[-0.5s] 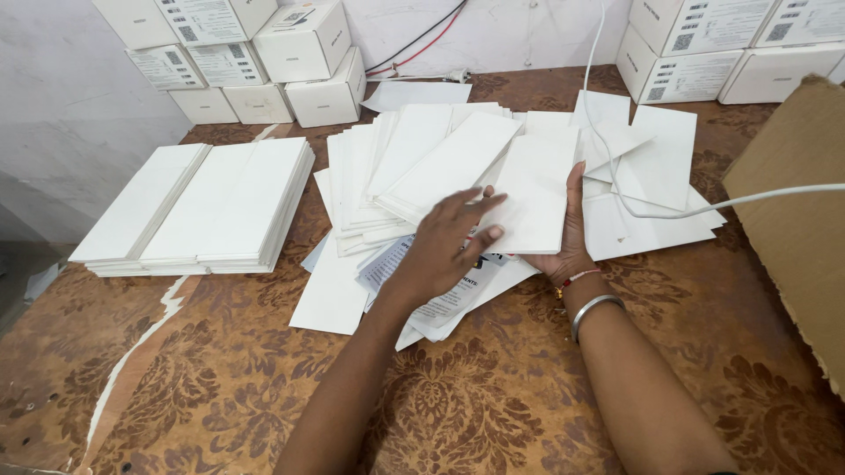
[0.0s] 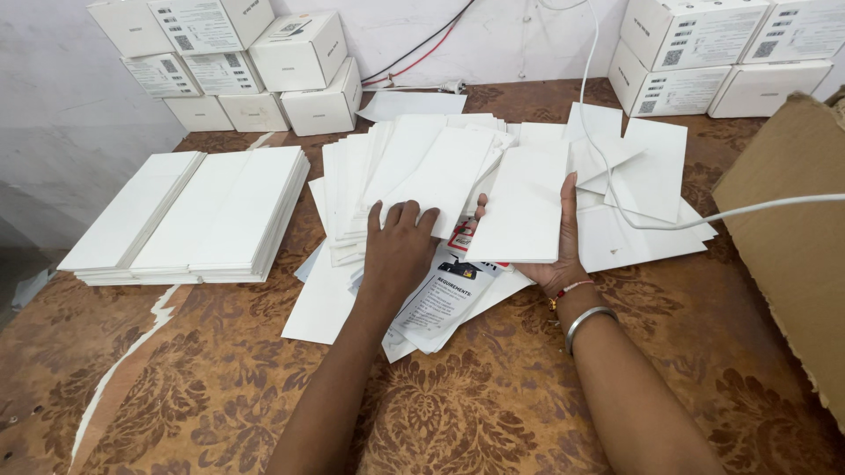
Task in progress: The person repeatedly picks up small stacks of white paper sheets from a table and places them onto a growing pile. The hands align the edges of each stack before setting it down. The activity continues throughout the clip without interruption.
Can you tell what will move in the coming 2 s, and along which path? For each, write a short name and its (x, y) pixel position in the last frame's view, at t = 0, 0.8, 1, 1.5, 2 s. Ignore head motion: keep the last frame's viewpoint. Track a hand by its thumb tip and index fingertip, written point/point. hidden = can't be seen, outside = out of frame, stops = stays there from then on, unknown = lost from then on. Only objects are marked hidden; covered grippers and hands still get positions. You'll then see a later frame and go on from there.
white folded paper sheet: (442, 178) (522, 199) hidden hidden hidden
white folded sheet with crumpled end: hidden (440, 183) (440, 180) (450, 172) (517, 205)
left hand: (431, 239)/(432, 212) (499, 250)/(508, 217) (445, 236)/(434, 200) (420, 221)/(426, 194) (498, 263)/(509, 238)
right hand: (580, 172)/(501, 171) (570, 174)/(500, 171) (563, 174)/(498, 174) (545, 180)/(496, 180) (565, 176)/(491, 177)

